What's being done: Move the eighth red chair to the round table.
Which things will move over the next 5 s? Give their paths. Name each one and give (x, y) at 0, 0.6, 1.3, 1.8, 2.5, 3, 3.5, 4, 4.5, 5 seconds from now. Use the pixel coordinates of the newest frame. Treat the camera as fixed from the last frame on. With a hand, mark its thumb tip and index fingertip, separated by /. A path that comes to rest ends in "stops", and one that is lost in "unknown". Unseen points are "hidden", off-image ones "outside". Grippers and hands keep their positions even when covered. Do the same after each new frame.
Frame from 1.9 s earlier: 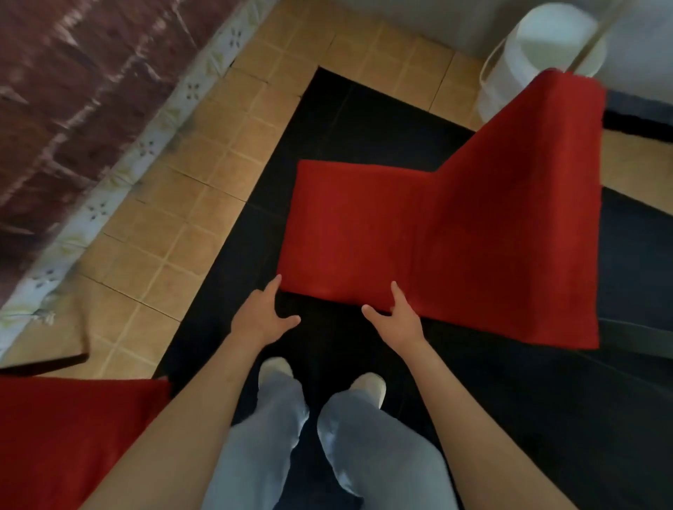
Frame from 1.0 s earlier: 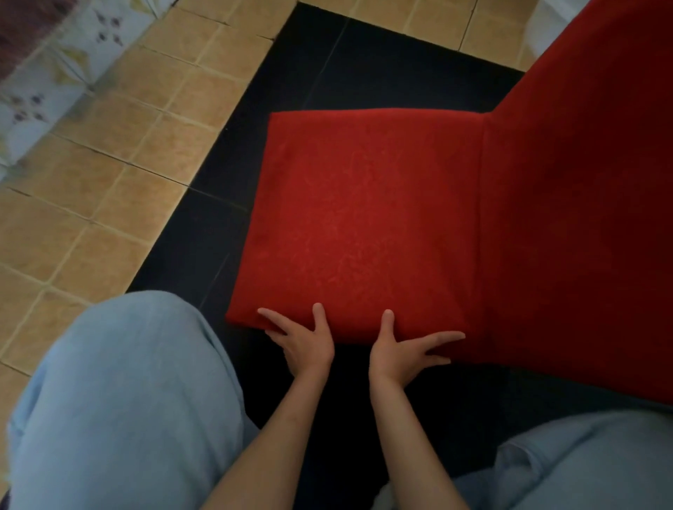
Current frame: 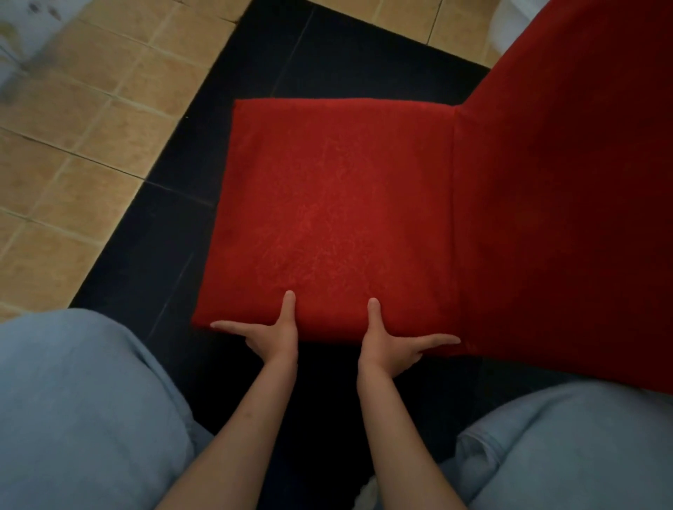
red fabric-covered chair: (473, 226) (476, 224) (477, 220) (471, 238) (463, 321) (475, 296) (492, 255) (482, 211) (460, 161) (453, 156)
left hand: (291, 290)/(215, 326) (293, 284)/(226, 329) (293, 291)/(243, 317) (275, 308)/(216, 352) (161, 486)/outside (125, 443)/outside (105, 347)/outside (103, 219)/outside (109, 81)/outside (79, 56)/outside
right hand: (371, 296)/(457, 341) (381, 294)/(446, 346) (378, 294)/(451, 346) (381, 306)/(468, 360) (346, 461)/outside (316, 391)/(607, 466) (297, 282)/(612, 306) (296, 166)/(567, 160) (291, 57)/(505, 37) (321, 74)/(506, 45)

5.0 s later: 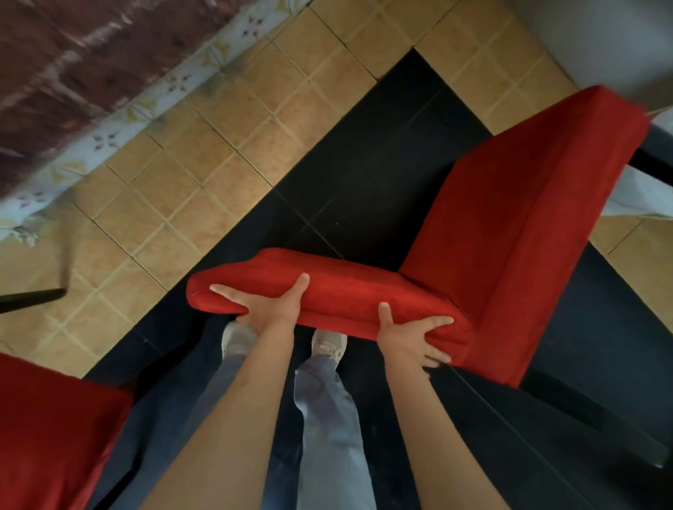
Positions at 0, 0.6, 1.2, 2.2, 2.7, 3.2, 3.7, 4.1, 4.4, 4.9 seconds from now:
red fabric-covered chair: (457, 279) (437, 288) (428, 290) (428, 293) (426, 291) (426, 292) (517, 357) outside outside outside
left hand: (306, 274)/(210, 288) (259, 315)/(241, 257) (245, 327)/(255, 250) (239, 311)/(252, 249) (237, 296)/(255, 243) (204, 282)/(233, 228) (197, 315)/(217, 250) (262, 389)/(278, 289) outside/(423, 394) outside
right hand: (380, 299)/(450, 319) (306, 334)/(334, 265) (301, 333)/(320, 256) (303, 326)/(321, 261) (298, 312)/(323, 259) (280, 305)/(312, 252) (311, 340)/(350, 268) (401, 411)/(442, 321) (484, 501)/(536, 398) outside

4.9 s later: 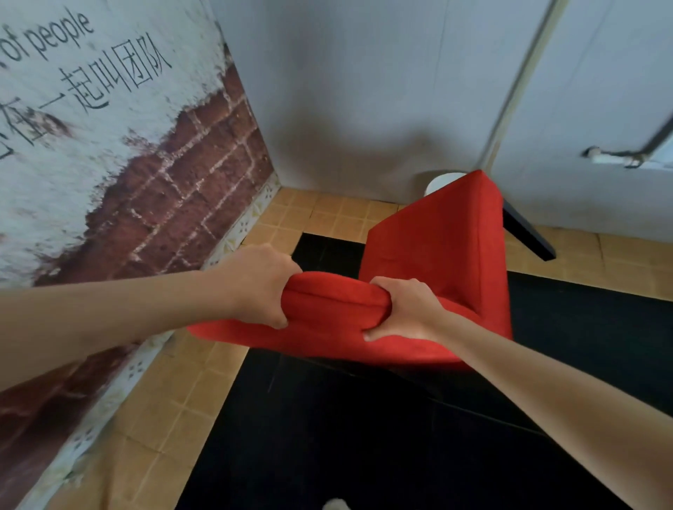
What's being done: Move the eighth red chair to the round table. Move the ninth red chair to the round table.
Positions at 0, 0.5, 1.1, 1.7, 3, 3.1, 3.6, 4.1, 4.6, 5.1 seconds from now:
red fabric-covered chair: (426, 273) (493, 281) (560, 294) (592, 277) outside outside (671, 352) (644, 337) (668, 331) (433, 281)
left hand: (292, 320)/(293, 292) (403, 341)/(410, 266) (560, 377)/(559, 241) (506, 393)/(468, 273) (589, 419)/(565, 313) (579, 413)/(564, 312) (562, 412)/(561, 314) (571, 423)/(564, 320) outside/(665, 326) outside
right hand: (360, 338)/(367, 302) (446, 356)/(443, 305) (536, 375)/(525, 307) (595, 399)/(565, 278) outside outside outside outside outside outside

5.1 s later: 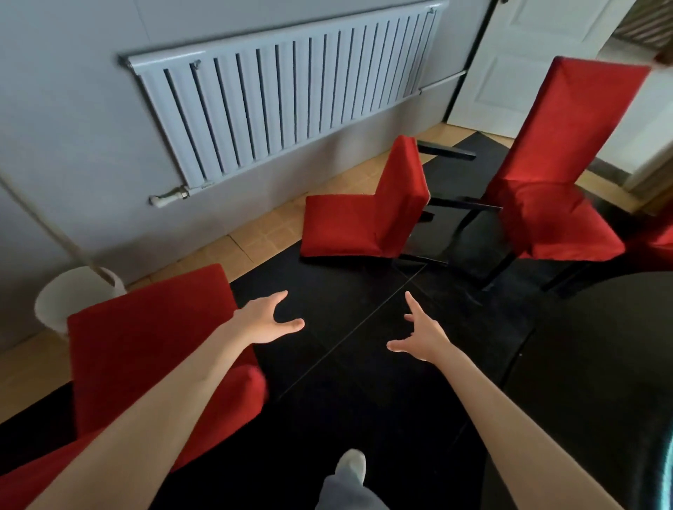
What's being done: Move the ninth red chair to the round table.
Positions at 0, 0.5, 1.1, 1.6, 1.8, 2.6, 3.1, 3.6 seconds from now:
left hand: (304, 321)/(283, 289) (335, 254)/(311, 234) (333, 186)/(313, 174) (343, 178)/(328, 168) (333, 196)/(323, 184) (326, 252)/(307, 252) (332, 246)/(312, 246) (332, 242)/(311, 247)
right hand: (386, 347)/(406, 290) (395, 268)/(410, 234) (378, 202)/(390, 182) (373, 192)/(387, 184) (364, 204)/(378, 199) (352, 247)/(368, 248) (352, 245)/(373, 248) (354, 240)/(376, 245)

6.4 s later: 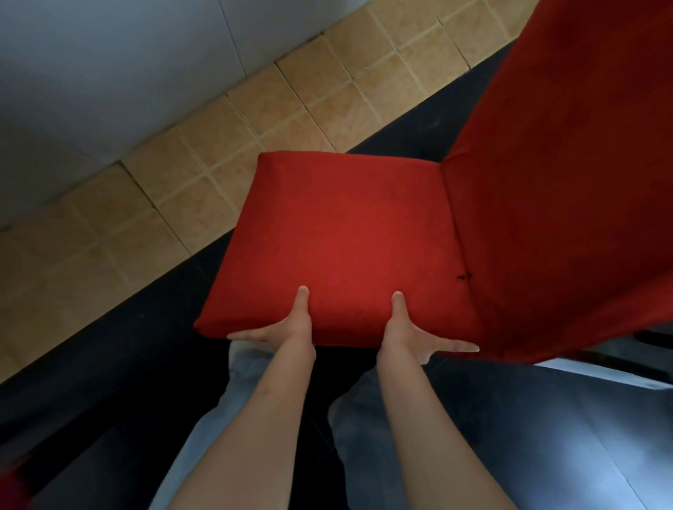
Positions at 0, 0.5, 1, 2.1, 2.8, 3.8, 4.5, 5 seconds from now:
red fabric-covered chair: (468, 247) (440, 284) (405, 297) (430, 175) (407, 197) (350, 202) (365, 222) (400, 218)
right hand: (398, 287)/(475, 352) (361, 331)/(387, 378) (317, 342)/(371, 404) (333, 227)/(457, 258) (291, 246)/(371, 197) (208, 318)/(195, 207) (202, 314)/(217, 231) (186, 324)/(223, 249)

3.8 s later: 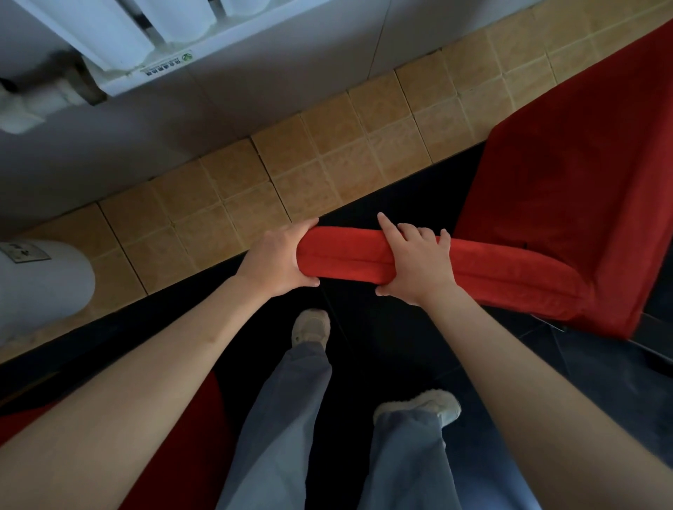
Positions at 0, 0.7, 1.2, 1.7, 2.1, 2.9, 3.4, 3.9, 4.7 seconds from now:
red fabric-covered chair: (531, 237) (539, 252) (586, 258) outside outside hidden hidden hidden outside
left hand: (323, 286)/(316, 216) (326, 289)/(322, 221) (333, 300)/(334, 232) (398, 318)/(421, 202) unknown
right hand: (375, 290)/(382, 210) (375, 287)/(391, 229) (389, 294)/(417, 247) (468, 326)/(509, 252) outside outside unknown

